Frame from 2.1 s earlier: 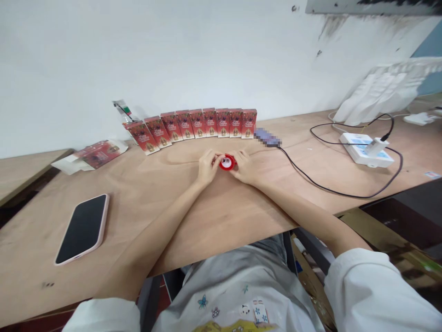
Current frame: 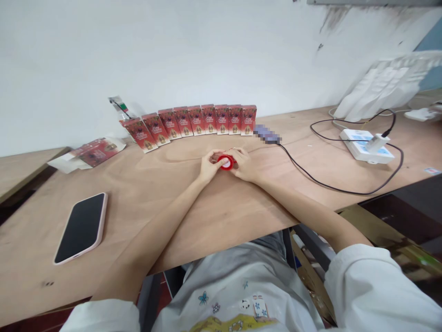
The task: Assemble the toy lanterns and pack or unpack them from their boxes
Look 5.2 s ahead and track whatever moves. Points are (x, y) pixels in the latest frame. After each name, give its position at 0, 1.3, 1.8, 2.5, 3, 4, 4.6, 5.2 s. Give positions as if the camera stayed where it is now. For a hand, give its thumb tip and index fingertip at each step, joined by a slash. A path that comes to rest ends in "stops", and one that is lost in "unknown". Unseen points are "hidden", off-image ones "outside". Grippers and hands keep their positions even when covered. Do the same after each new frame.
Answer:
red toy lantern: (224, 161) (224, 159) (224, 159) (217, 173) (209, 171) (210, 174) (212, 181) (211, 184)
small black switch piece: hidden (231, 190) (231, 190) (231, 190) (231, 190) (237, 178) (216, 183) (215, 188)
left hand: (228, 159)/(224, 153) (226, 156)/(224, 152) (229, 160)/(223, 154) (225, 186)/(217, 162) (218, 176)/(208, 165) (217, 180)/(208, 166) (217, 189)/(209, 168) (219, 190)/(214, 169)
right hand: (229, 166)/(222, 156) (228, 165)/(223, 154) (229, 165)/(224, 153) (217, 185)/(216, 164) (232, 193)/(229, 188) (232, 181)/(238, 177) (220, 187)/(215, 185) (223, 191)/(215, 192)

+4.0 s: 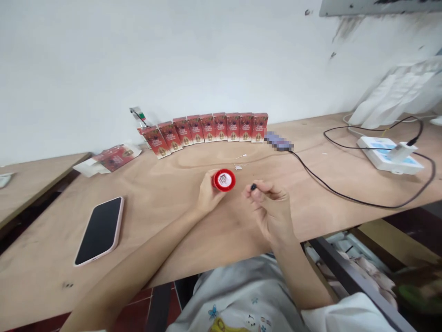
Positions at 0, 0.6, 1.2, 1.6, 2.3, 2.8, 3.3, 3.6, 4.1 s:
red toy lantern: (223, 181) (225, 188) (225, 191) (227, 195) (228, 194) (227, 194) (225, 195) (224, 197) (228, 201)
small black switch piece: (253, 187) (231, 191) (229, 196) (232, 201) (233, 202) (234, 203) (233, 206) (232, 209) (229, 212)
left hand: (229, 187)/(221, 172) (230, 196)/(223, 176) (233, 198)/(228, 177) (235, 202)/(232, 180) (236, 202)/(233, 180) (235, 203)/(233, 182) (232, 200)/(234, 185) (226, 199)/(233, 191) (231, 207)/(229, 186)
right hand: (251, 191)/(256, 186) (235, 196)/(230, 194) (237, 200)/(230, 201) (241, 203)/(233, 203) (242, 205)/(233, 205) (238, 204)/(241, 199) (235, 208)/(239, 193) (235, 211)/(239, 197) (233, 215)/(239, 207)

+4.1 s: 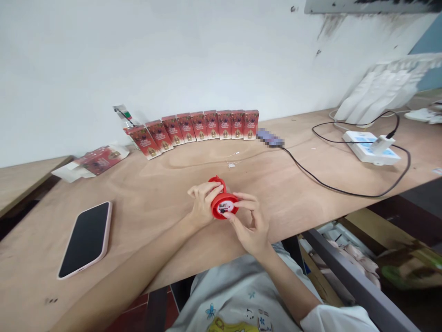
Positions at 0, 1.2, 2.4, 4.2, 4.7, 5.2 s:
red toy lantern: (222, 200) (223, 198) (225, 200) (225, 197) (221, 191) (202, 177)
left hand: (225, 206)/(223, 184) (227, 200)/(225, 184) (225, 199)/(227, 187) (230, 199)/(225, 182) (230, 200)/(213, 175) (204, 179)/(194, 166)

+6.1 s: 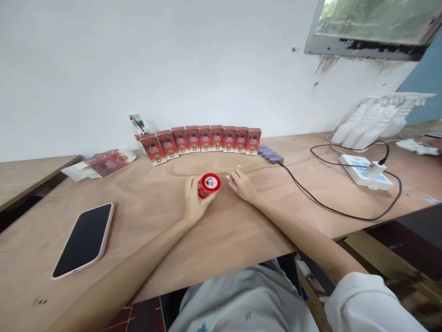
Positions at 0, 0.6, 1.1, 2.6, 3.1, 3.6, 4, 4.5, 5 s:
red toy lantern: (209, 185) (212, 188) (212, 188) (213, 189) (214, 190) stops
small white battery cover: (229, 177) (226, 176) (220, 182) (216, 188) (226, 177) (229, 193) hidden hidden hidden
left hand: (216, 190)/(207, 178) (216, 194)/(211, 181) (217, 193)/(211, 181) (220, 194)/(213, 181) (220, 196)/(212, 180) (222, 199)/(215, 181) (222, 196)/(216, 180) stops
right hand: (231, 179)/(224, 176) (226, 178)/(228, 174) (224, 184)/(222, 180) (221, 193)/(217, 195) (230, 185)/(226, 182) (231, 187)/(226, 187) (224, 189)/(221, 191) stops

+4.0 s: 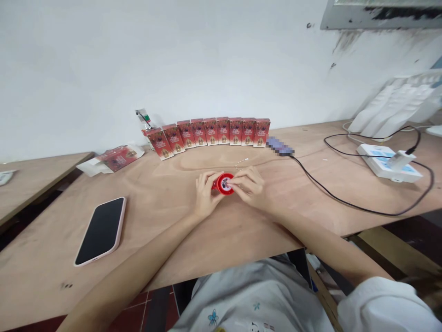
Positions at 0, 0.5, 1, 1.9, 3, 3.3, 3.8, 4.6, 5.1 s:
right hand: (232, 183)/(229, 184) (231, 184)/(229, 184) (231, 182)/(228, 184) (235, 176)/(232, 171) (233, 184)/(230, 181) (228, 189)/(227, 188) (243, 171)/(243, 174) (230, 193)/(229, 181) (229, 196)/(228, 184)

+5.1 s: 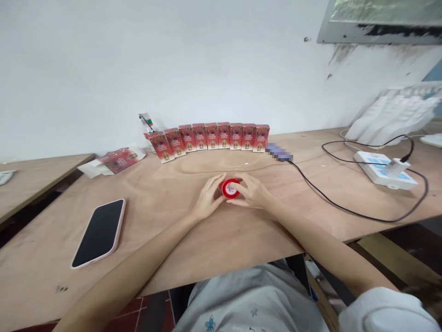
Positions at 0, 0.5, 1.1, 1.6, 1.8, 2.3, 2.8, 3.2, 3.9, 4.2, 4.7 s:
red toy lantern: (230, 188) (231, 186) (231, 186) (234, 185) (234, 186) (229, 185) (231, 187) (232, 186) (223, 182) stops
left hand: (228, 195)/(228, 174) (227, 193)/(227, 176) (227, 192)/(229, 178) (225, 196)/(234, 185) (229, 200)/(230, 179) (229, 196)/(225, 174) (229, 197)/(227, 175) (229, 197)/(228, 175) (224, 190)/(219, 171) (224, 191)/(220, 172) (225, 192)/(222, 174)
right hand: (229, 200)/(228, 187) (228, 197)/(230, 184) (228, 196)/(230, 184) (226, 195)/(235, 177) (226, 195)/(234, 180) (227, 194)/(230, 182) (229, 193)/(231, 182) (228, 199)/(233, 180) (243, 186)/(232, 187) (240, 186)/(235, 188) (241, 173)/(247, 171)

